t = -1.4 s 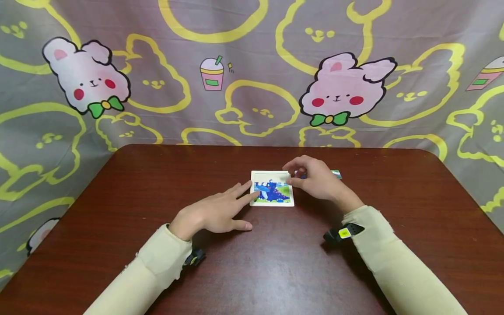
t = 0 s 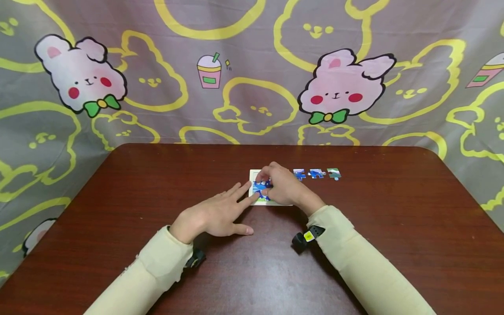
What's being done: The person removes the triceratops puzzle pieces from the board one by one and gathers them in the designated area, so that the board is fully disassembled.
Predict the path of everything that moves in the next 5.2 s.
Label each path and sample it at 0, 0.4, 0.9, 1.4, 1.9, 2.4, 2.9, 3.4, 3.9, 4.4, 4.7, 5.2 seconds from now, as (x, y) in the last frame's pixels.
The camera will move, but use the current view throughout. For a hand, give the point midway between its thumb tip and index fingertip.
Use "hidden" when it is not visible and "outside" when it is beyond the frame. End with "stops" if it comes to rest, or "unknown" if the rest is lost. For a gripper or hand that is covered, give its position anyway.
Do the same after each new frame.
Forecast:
light blue puzzle piece: (258, 186) (259, 186) (259, 185) (259, 186) (259, 186) (259, 186) (259, 185) (260, 182) (275, 175) (295, 181) (301, 186) (301, 188)
right hand: (259, 187) (259, 187) (259, 186) (260, 186) (260, 186) (259, 187) (259, 187) (258, 183) (274, 176) (296, 181) (303, 186) (304, 190)

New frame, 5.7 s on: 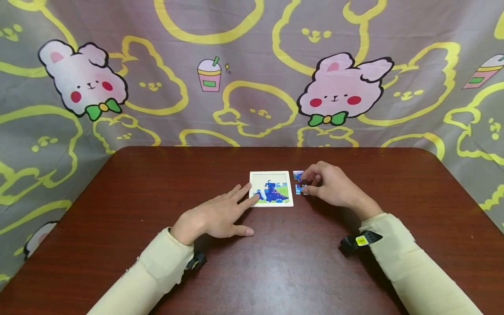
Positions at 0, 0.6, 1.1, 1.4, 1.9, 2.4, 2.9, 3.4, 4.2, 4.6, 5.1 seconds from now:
right hand: (303, 186) (279, 186) (268, 190) (268, 191) (269, 190) (268, 189) (267, 189) (268, 188) (270, 187) stops

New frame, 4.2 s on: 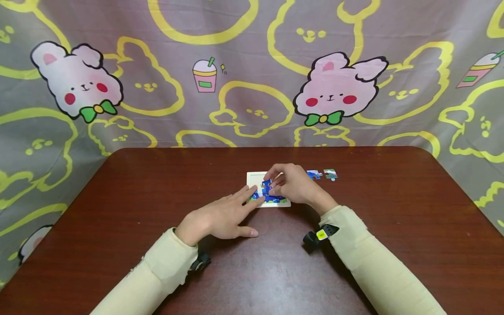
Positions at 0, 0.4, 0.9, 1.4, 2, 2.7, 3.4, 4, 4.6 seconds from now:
dark blue puzzle piece: (267, 186) (267, 185) (267, 185) (283, 178) (310, 180) (316, 189) (316, 189) hidden hidden
right hand: (268, 187) (268, 186) (269, 185) (284, 178) (312, 181) (319, 192) (315, 184) (292, 185) (276, 188)

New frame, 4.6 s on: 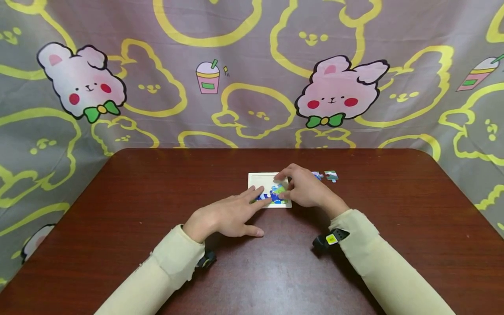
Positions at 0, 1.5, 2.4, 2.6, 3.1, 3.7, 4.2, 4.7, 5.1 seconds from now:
green and pale blue puzzle piece: (279, 189) (278, 190) (301, 182) (311, 182) (333, 189) (336, 192) stops
right hand: (276, 189) (277, 193) (301, 184) (311, 184) (333, 191) (327, 187) (288, 185) (260, 196) (257, 199)

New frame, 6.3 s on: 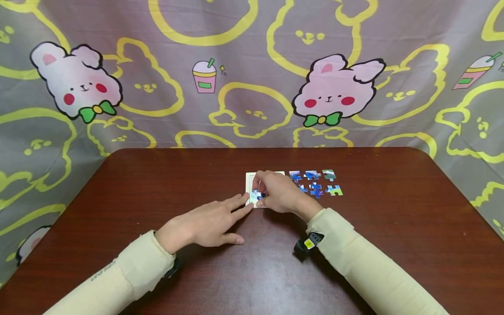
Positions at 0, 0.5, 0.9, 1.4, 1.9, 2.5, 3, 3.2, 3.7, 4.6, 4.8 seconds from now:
green and blue corner puzzle piece: (255, 197) (256, 196) (256, 195) (259, 197) (280, 195) (300, 206) stops
right hand: (255, 197) (255, 197) (256, 197) (258, 197) (280, 196) (301, 207) (300, 208) (295, 204) (270, 198) (266, 200) (266, 200)

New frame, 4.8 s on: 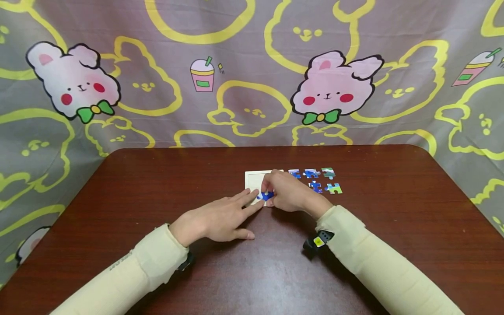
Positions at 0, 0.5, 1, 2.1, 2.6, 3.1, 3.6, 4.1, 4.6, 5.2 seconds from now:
dark blue edge puzzle piece: (266, 197) (267, 196) (267, 195) (287, 186) (319, 199) (321, 205) hidden hidden hidden hidden
left hand: (259, 220) (259, 220) (259, 219) (258, 219) (260, 219) (271, 216) (271, 216) unknown
right hand: (265, 198) (266, 198) (266, 198) (285, 188) (319, 200) (321, 206) (292, 197) (277, 196) stops

